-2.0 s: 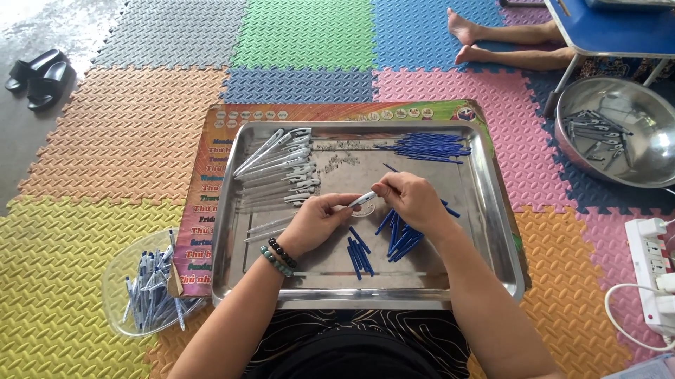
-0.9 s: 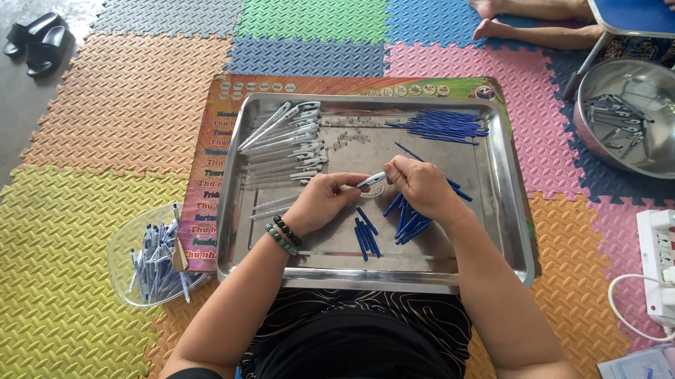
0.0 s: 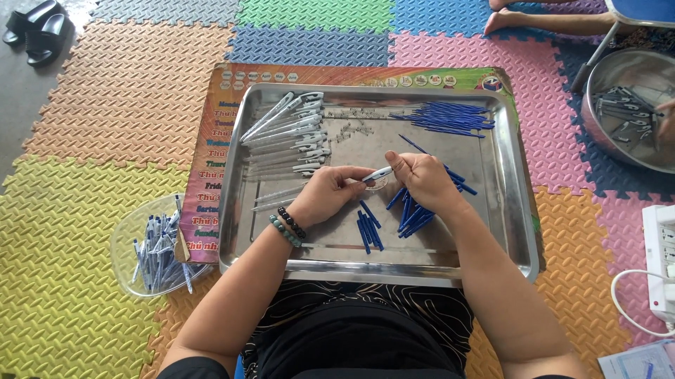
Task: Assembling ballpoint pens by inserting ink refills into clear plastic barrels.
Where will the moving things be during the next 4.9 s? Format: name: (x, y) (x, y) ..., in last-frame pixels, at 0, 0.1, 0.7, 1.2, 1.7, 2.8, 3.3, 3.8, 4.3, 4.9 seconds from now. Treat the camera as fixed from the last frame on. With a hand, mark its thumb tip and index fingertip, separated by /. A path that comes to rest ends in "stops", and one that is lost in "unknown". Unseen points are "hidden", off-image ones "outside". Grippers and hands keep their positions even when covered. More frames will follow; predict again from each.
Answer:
clear pen with white clip: (372, 177) (373, 176) (152, 176) hidden hidden hidden hidden hidden hidden hidden
clear pen barrel with white clip: (283, 194) (283, 194) (283, 194) (297, 189) (361, 170) (372, 174) (358, 177) (362, 172) (365, 178) (346, 157)
thin blue ink refill: (417, 146) (417, 146) (417, 146) (417, 146) (417, 146) (417, 146) (412, 142) (403, 145) (403, 148) hidden
left hand: (361, 189)/(372, 172) (362, 188)/(372, 172) (153, 186)/(151, 173) (270, 190)/(279, 196) (349, 185)/(356, 164) (369, 191)/(371, 159) (358, 187)/(359, 158) (357, 191)/(360, 163) (356, 194)/(364, 168) (347, 166)/(344, 140)
right hand: (392, 150)/(402, 188) (394, 149)/(401, 187) (383, 210)/(386, 205) (386, 176)/(385, 173) (394, 151)/(398, 144) (415, 139)/(415, 140) (416, 142)/(416, 139) (408, 140)/(407, 137) (393, 146)/(396, 144) (394, 203)/(398, 192)

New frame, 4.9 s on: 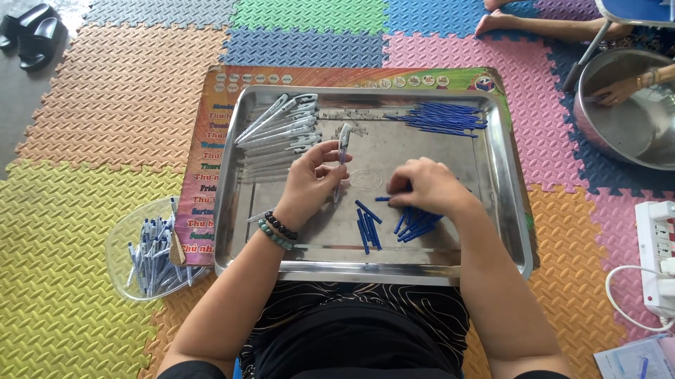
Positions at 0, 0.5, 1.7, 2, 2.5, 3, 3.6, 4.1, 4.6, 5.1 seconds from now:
clear pen barrel with white clip: (342, 159) (355, 171) (360, 174) (360, 173) (362, 171) (361, 171) (361, 171) (362, 173) (323, 142) (134, 189)
short blue pen plunger: (388, 199) (393, 145) (391, 154) (390, 155) (393, 153) hidden hidden hidden hidden hidden
left hand: (342, 168)/(339, 141) (355, 181)/(357, 162) (352, 182)/(362, 164) (352, 181)/(363, 162) (354, 181)/(363, 164) (350, 179)/(361, 165) (350, 180)/(360, 167) (351, 181)/(362, 169) (317, 154)/(322, 135) (128, 206)/(127, 194)
right hand: (391, 205)/(394, 193) (397, 146)/(400, 143) (395, 149)/(398, 148) (397, 149)/(398, 149) (400, 151)/(398, 142) (390, 162)/(385, 158) (389, 157)/(384, 161) (387, 165)/(385, 161) (419, 139)/(421, 137) (375, 166)/(370, 150)

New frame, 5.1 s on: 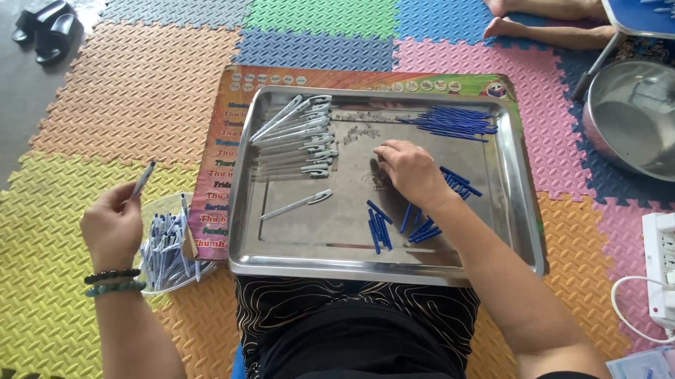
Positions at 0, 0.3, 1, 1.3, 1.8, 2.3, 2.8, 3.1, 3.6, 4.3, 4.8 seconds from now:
clear pen barrel with white clip: (297, 204) (297, 204) (347, 167) (351, 176) (357, 174) (358, 174) (362, 171) (357, 175) (349, 185) (352, 187) (358, 191)
thin blue ink refill: hidden hidden hidden hidden hidden hidden hidden hidden (425, 132) (395, 154) hidden
left hand: (134, 200)/(133, 188) (171, 187)/(168, 167) (350, 167)/(356, 155) (355, 170)/(361, 159) (352, 178)/(363, 165) (352, 179)/(363, 167) (354, 176)/(365, 162) (355, 172)/(366, 153) (352, 179)/(363, 165) (356, 183)/(367, 167) (358, 190)/(372, 172)
right hand: (382, 165)/(377, 149) (379, 142)/(378, 130) (403, 138)/(400, 135) (408, 144)/(407, 142) (406, 157)/(409, 153) (384, 160)/(386, 155) (384, 161)/(382, 151) (452, 131)/(451, 122) (432, 126)/(430, 127) (405, 144)/(404, 143) (389, 159)/(385, 157)

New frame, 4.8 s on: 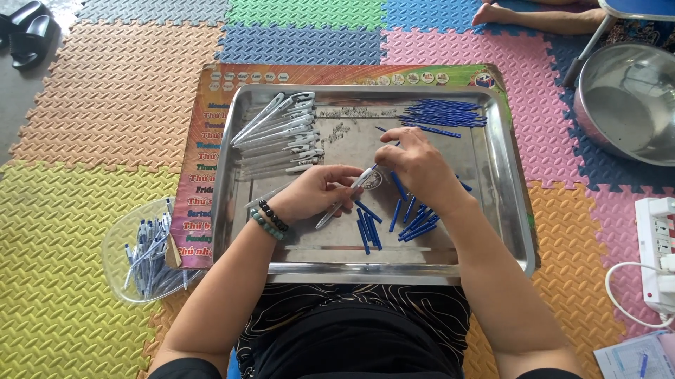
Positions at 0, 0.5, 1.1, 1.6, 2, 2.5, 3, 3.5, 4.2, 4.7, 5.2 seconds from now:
clear pen barrel with white clip: (349, 194) (350, 192) (350, 194) (352, 194) (353, 185) (354, 175) (356, 175) stops
short blue pen plunger: hidden hidden (389, 149) (380, 150) (382, 154) (377, 160) hidden hidden hidden hidden hidden
right hand: (379, 160)/(375, 158) (370, 159)/(363, 154) (390, 158)/(395, 154) (382, 146)/(390, 133) (391, 142)/(394, 140) (382, 150)/(388, 153) (383, 156)/(382, 162) stops

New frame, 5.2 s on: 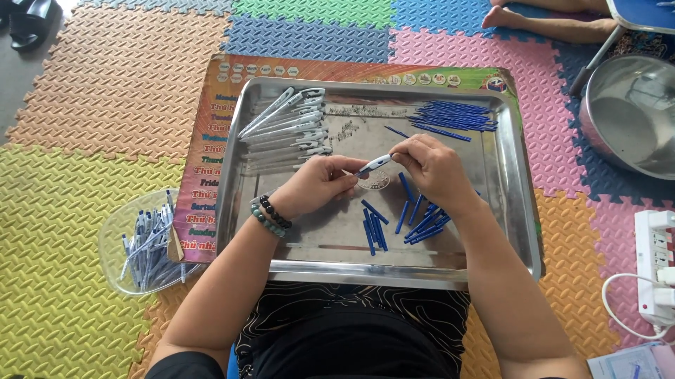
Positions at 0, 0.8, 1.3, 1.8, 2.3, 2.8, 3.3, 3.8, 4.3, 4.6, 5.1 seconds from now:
clear pen barrel with white clip: (367, 168) (368, 170) (366, 168) (153, 156) hidden hidden hidden hidden hidden hidden hidden
clear pen barrel with white clip: hidden hidden hidden (286, 186) (286, 186) (292, 178) (361, 155) (373, 157) (377, 167) (367, 171) (357, 168)
left hand: (353, 181)/(364, 165) (354, 182)/(365, 166) (351, 180)/(363, 163) (149, 176)/(149, 154) (142, 180)/(138, 156) (278, 187)/(282, 175) (348, 177)/(358, 152) (372, 164)/(378, 161) (371, 178)/(383, 175) (364, 173)/(375, 158) (356, 169)/(367, 152)
right hand: (393, 154)/(391, 155) (398, 148)/(395, 164) (400, 141)/(400, 149) (414, 172)/(430, 170) (418, 164)/(422, 163) (421, 169)/(421, 167) (411, 164)/(414, 163) (402, 132)/(402, 135) (405, 132)/(402, 132) (406, 130)/(404, 129) (421, 130)/(422, 129)

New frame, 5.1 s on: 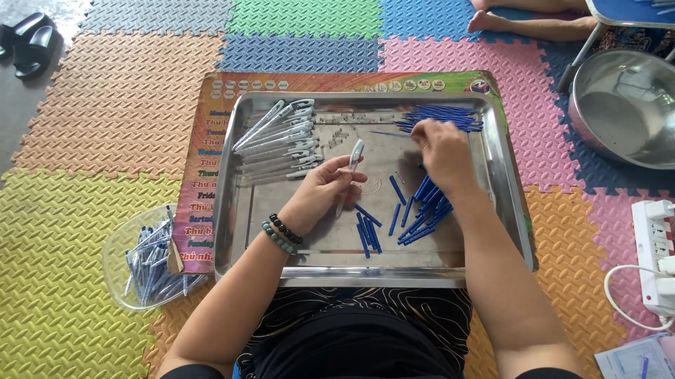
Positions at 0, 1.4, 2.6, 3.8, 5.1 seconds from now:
clear pen barrel with white clip: (350, 176) (350, 173) (363, 175) (362, 178) (327, 153)
short blue pen plunger: (398, 189) (397, 192) (391, 149) hidden hidden
left hand: (350, 176)/(360, 160) (347, 176)/(358, 157) (356, 186)/(365, 169) (354, 185)/(364, 173) (316, 169)/(322, 146)
right hand: (412, 136)/(414, 135) (396, 185)/(403, 183) (394, 144)/(399, 136) (386, 158)/(384, 161) (405, 160)/(404, 160)

